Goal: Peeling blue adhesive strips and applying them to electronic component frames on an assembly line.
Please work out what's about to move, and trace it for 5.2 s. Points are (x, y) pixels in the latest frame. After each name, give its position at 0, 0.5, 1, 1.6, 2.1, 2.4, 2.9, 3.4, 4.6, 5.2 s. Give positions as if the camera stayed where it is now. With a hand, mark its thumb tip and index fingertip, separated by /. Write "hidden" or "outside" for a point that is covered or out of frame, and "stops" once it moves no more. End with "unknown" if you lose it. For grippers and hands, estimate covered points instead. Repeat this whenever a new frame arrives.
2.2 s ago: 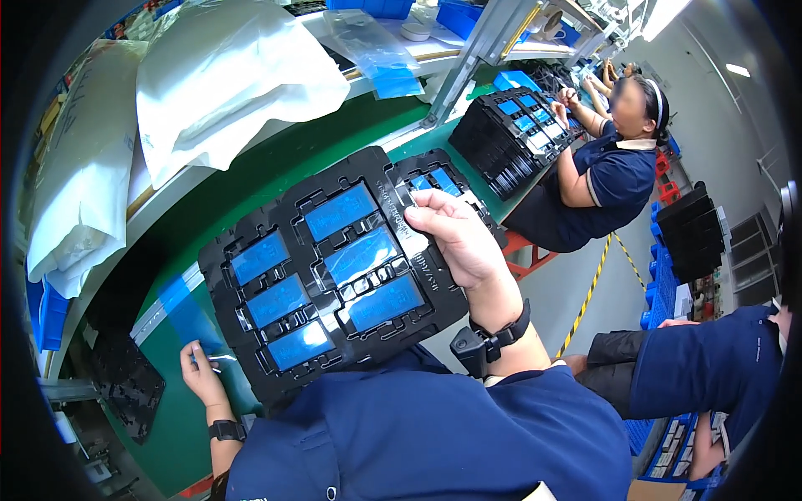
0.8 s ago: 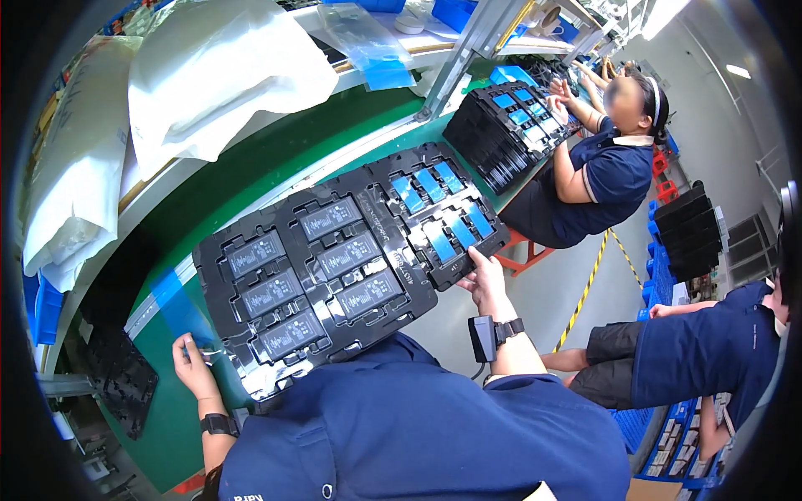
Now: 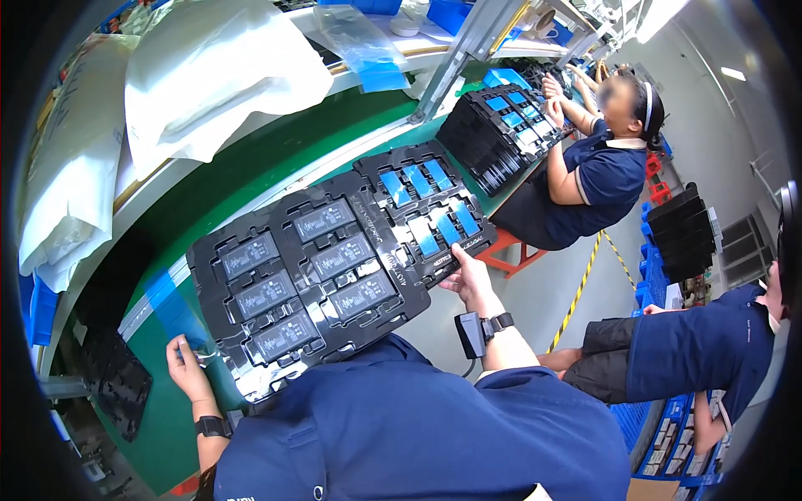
clear plastic backing sheet: (182, 323) (179, 320) (179, 317) (178, 317) (179, 324) (211, 321) (249, 341) (216, 317) (226, 316) (236, 316)
blue adhesive strip: hidden hidden hidden hidden hidden hidden (250, 329) (360, 289) (363, 296) (327, 309)
blue adhesive strip: hidden hidden hidden hidden hidden hidden hidden (227, 339) (236, 337) (247, 330)
blue adhesive strip: hidden hidden hidden hidden hidden hidden hidden (213, 313) (222, 312) (231, 306)
blue adhesive strip: hidden hidden hidden hidden hidden hidden hidden (202, 290) (211, 291) (220, 287)
blue adhesive strip: (160, 288) (159, 288) (160, 287) (160, 285) (164, 294) (181, 277) (188, 273) (194, 269) (202, 269) (210, 272)
left hand: (181, 340)/(183, 337) (180, 341)/(182, 340) (180, 340)/(183, 338) (179, 339)/(182, 337) (177, 337)/(153, 308) (229, 349)/(168, 287) (243, 353)/(232, 369) (180, 367)/(207, 335) (198, 351)/(214, 337) (228, 350)/(224, 332)
right hand: (454, 245)/(448, 253) (435, 248)/(432, 256) (440, 250)/(434, 264) (438, 250)/(429, 265) (462, 220)/(482, 221) (276, 337)/(234, 262) (287, 299)/(271, 295) (371, 275)/(382, 269) (372, 286)/(382, 278) (326, 300)/(312, 251)

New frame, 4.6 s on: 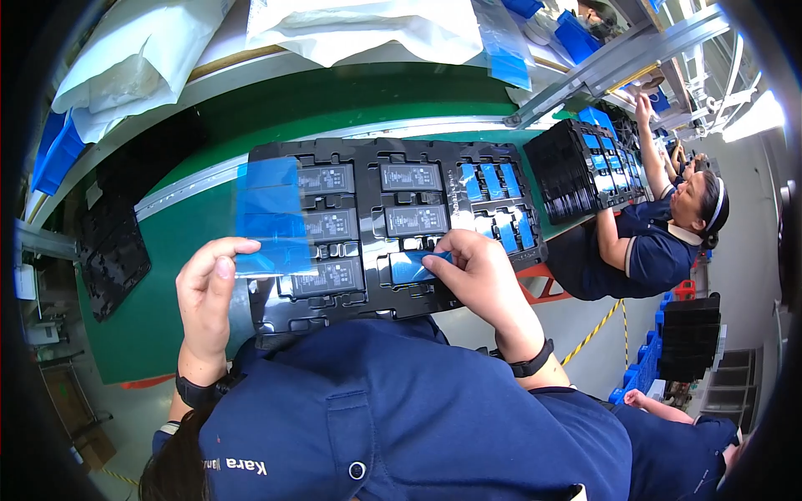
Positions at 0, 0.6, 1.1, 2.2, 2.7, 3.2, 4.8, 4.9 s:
clear plastic backing sheet: (273, 232) (286, 237) (319, 275) (275, 292) (276, 293) (283, 291) (261, 296) (260, 296)
blue adhesive strip: (273, 258) (289, 255) (334, 264) (422, 221) stops
blue adhesive strip: (271, 227) (286, 224) hidden (274, 270) (275, 270) (284, 272) (416, 178) (415, 178)
blue adhesive strip: (268, 199) (282, 199) hidden (268, 232) (270, 232) (278, 233) (256, 247) (255, 248)
blue adhesive strip: (268, 173) (278, 179) hidden (266, 202) (269, 201) (274, 202) (256, 209) (255, 210)
left hand: (228, 258)/(249, 249) (261, 269)/(266, 248) (294, 278)/(284, 297) (234, 256)/(252, 246) (236, 256)/(253, 248) (248, 259)/(260, 248) (221, 243)/(236, 235) (221, 243)/(236, 235)
right hand: (429, 261)/(441, 257) (395, 256)/(409, 201) (354, 274)/(355, 257) (419, 216)/(430, 211) (419, 216)/(431, 211) (429, 219)/(419, 166) (420, 171)/(432, 168) (420, 171)/(432, 168)

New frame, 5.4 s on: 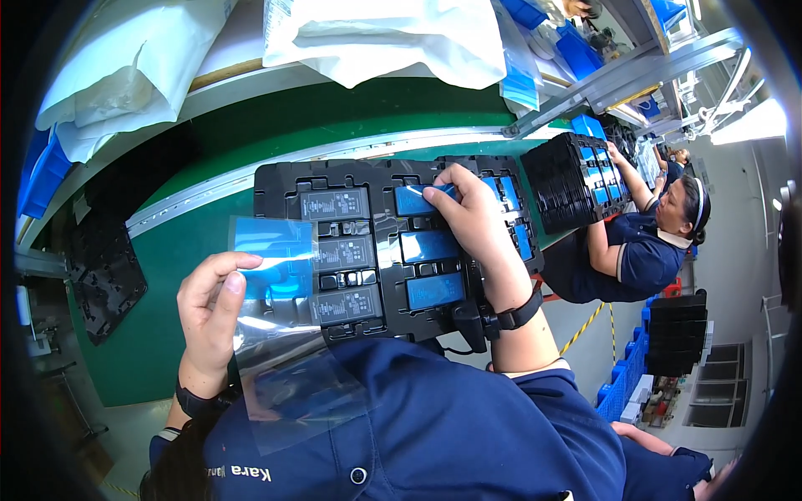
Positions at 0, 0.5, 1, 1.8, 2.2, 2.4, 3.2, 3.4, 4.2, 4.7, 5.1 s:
clear plastic backing sheet: (283, 328) (280, 324) (299, 325) (196, 297) (241, 304) (246, 308) (246, 309) (244, 310) (241, 306) (238, 307) (229, 307)
blue adhesive strip: (274, 278) (276, 279) (315, 286) (348, 189) (334, 190) (338, 197) (335, 204) stops
blue adhesive strip: (273, 237) (275, 237) (303, 246) (174, 251) (212, 265) (214, 265) (213, 267) (213, 267) (211, 265) (210, 263) (203, 262)
left hand: (238, 276)/(253, 265) (238, 277)/(251, 265) (285, 292)/(287, 259) (120, 271)/(155, 245) (190, 267)/(198, 262) (194, 269)/(200, 263) (193, 270)/(199, 264) (193, 270)/(199, 264) (191, 268)/(196, 263) (190, 267)/(195, 262) (182, 263)/(187, 255)
right hand: (429, 195)/(441, 190) (431, 197)/(441, 180) (348, 295)/(339, 244) (366, 177)/(376, 176) (350, 185)/(361, 185) (354, 191)/(365, 190) (353, 199)/(364, 197) (353, 200)/(367, 197) (347, 197)/(362, 191) (381, 193)/(385, 177) (391, 239)/(389, 221)

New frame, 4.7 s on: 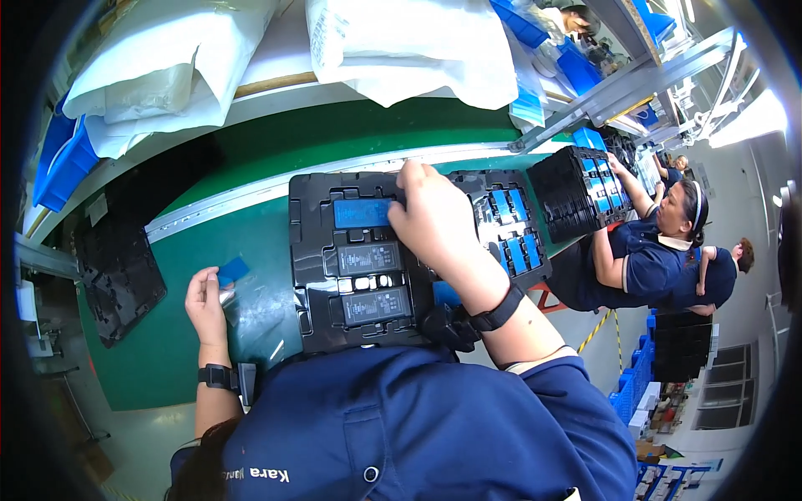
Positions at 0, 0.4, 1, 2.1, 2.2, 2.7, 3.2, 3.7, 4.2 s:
clear plastic backing sheet: (256, 316) (248, 316) (279, 286) hidden hidden (238, 398) (223, 417) hidden hidden
blue adhesive strip: (231, 272) (225, 270) (314, 261) (416, 237) (436, 227) (448, 216) (452, 219) (327, 283) (335, 272)
left hand: (211, 274)/(215, 270) (204, 270)/(209, 262) (303, 310)/(287, 261) (236, 409)/(239, 405) (240, 395)/(245, 391) (247, 407)/(241, 407) (125, 432)/(122, 429) (314, 285)/(332, 288) (323, 287)/(328, 288)
right hand: (404, 204)/(408, 189) (415, 245)/(414, 229) (351, 290)/(347, 278) (428, 240)/(418, 244) (438, 233)/(427, 235) (455, 215)/(448, 218) (458, 210)/(439, 203) (352, 308)/(318, 275) (361, 261)/(360, 250)

